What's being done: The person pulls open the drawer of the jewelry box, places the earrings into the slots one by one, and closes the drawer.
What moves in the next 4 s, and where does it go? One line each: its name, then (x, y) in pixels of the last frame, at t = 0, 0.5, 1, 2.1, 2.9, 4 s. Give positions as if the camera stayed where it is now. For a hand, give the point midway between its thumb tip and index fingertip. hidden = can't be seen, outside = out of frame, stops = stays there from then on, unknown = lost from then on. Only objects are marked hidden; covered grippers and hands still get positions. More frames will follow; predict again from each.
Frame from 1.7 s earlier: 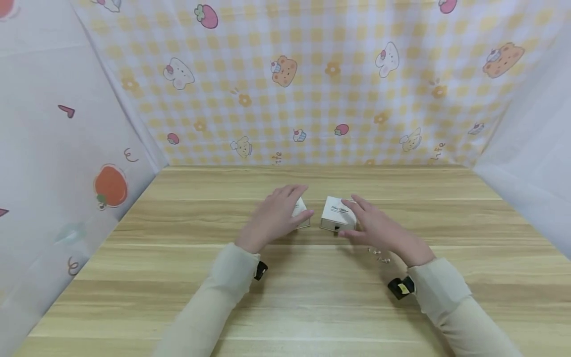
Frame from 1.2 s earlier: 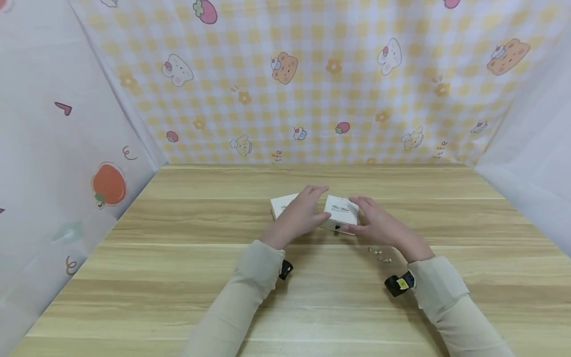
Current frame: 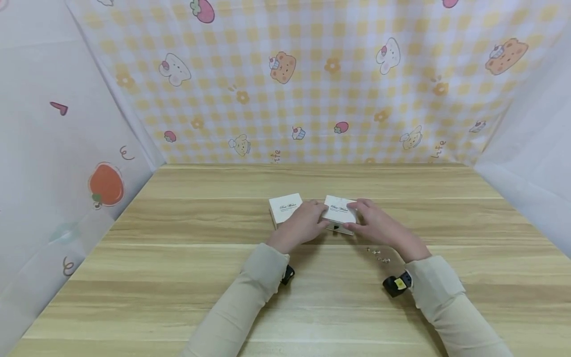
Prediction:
white jewelry box with sliding sleeve: (340, 213) (340, 213) (340, 214) (340, 222) (336, 227) (325, 236)
left hand: (326, 216) (326, 217) (326, 219) (320, 232) (313, 242) (303, 250)
right hand: (345, 216) (345, 216) (345, 216) (345, 226) (341, 234) (332, 241)

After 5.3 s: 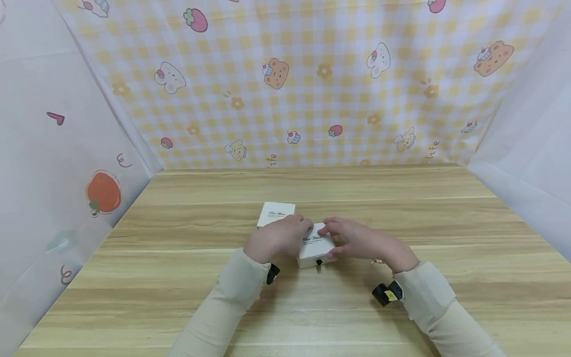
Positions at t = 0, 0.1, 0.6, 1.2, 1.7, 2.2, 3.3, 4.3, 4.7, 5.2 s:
white jewelry box with sliding sleeve: (315, 245) (315, 245) (313, 248) (308, 251) (304, 253) (302, 254) (296, 258) stops
left hand: (302, 238) (303, 239) (300, 244) (298, 252) (297, 251) (302, 255) (285, 264) (289, 262) (299, 260) (298, 261)
right hand: (320, 247) (321, 247) (313, 247) (305, 255) (303, 252) (299, 255) (303, 256) (301, 258) (301, 256) (317, 246)

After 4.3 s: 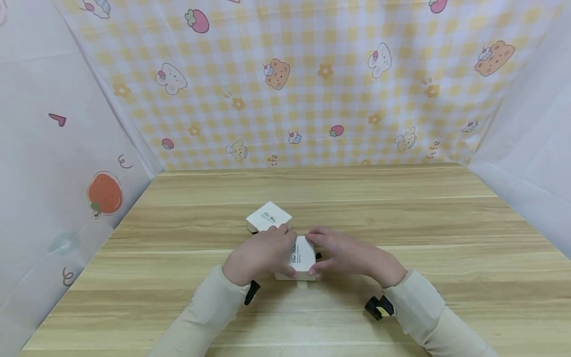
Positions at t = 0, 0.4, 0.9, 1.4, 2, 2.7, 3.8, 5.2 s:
left hand: (291, 262) (301, 260) (301, 261) (301, 260) stops
right hand: (304, 258) (304, 257) (319, 246) (316, 258) (316, 261) (316, 261) (322, 259) (335, 258)

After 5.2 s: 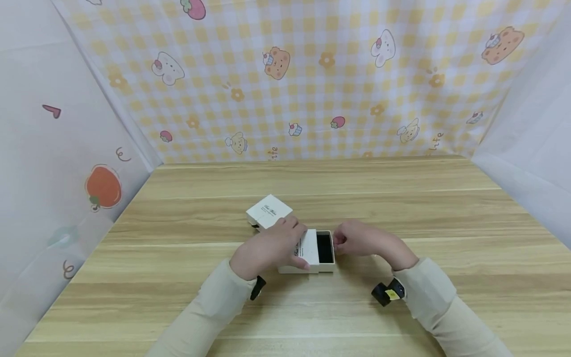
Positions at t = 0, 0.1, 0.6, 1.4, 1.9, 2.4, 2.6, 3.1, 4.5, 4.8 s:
right hand: (336, 253) (338, 253) (345, 253) (346, 254) (345, 243) (323, 245) (320, 250) stops

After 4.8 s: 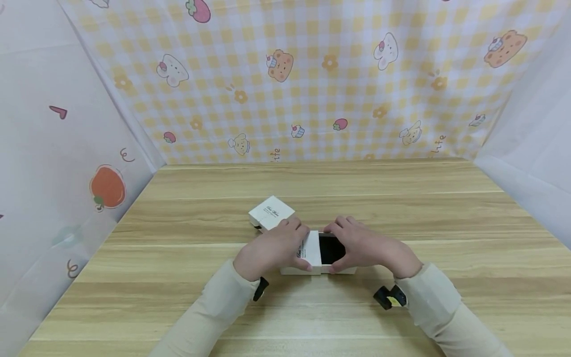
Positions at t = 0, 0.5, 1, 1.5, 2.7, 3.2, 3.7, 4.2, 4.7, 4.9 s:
left hand: (307, 254) (307, 253) (308, 253) (307, 254) (330, 250) stops
right hand: (325, 253) (330, 254) (332, 253) (332, 253) (333, 255) (332, 255) (332, 255) (332, 253) (336, 247) (340, 243)

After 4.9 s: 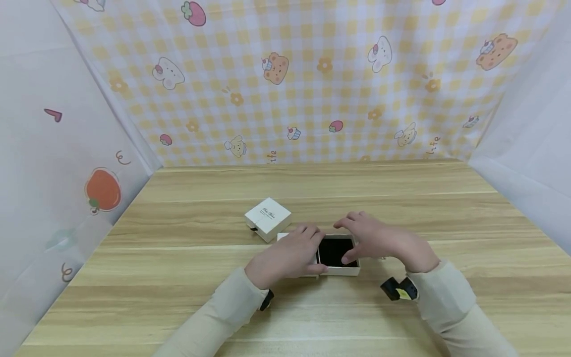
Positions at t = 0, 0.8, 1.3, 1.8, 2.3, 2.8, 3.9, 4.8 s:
small pearl earring: hidden (373, 250) (373, 250) (372, 250) (373, 250) (373, 250) (343, 231) (333, 232)
right hand: (335, 244) (367, 241) (377, 250) (377, 252) (376, 253) (377, 252) (346, 236) (335, 235)

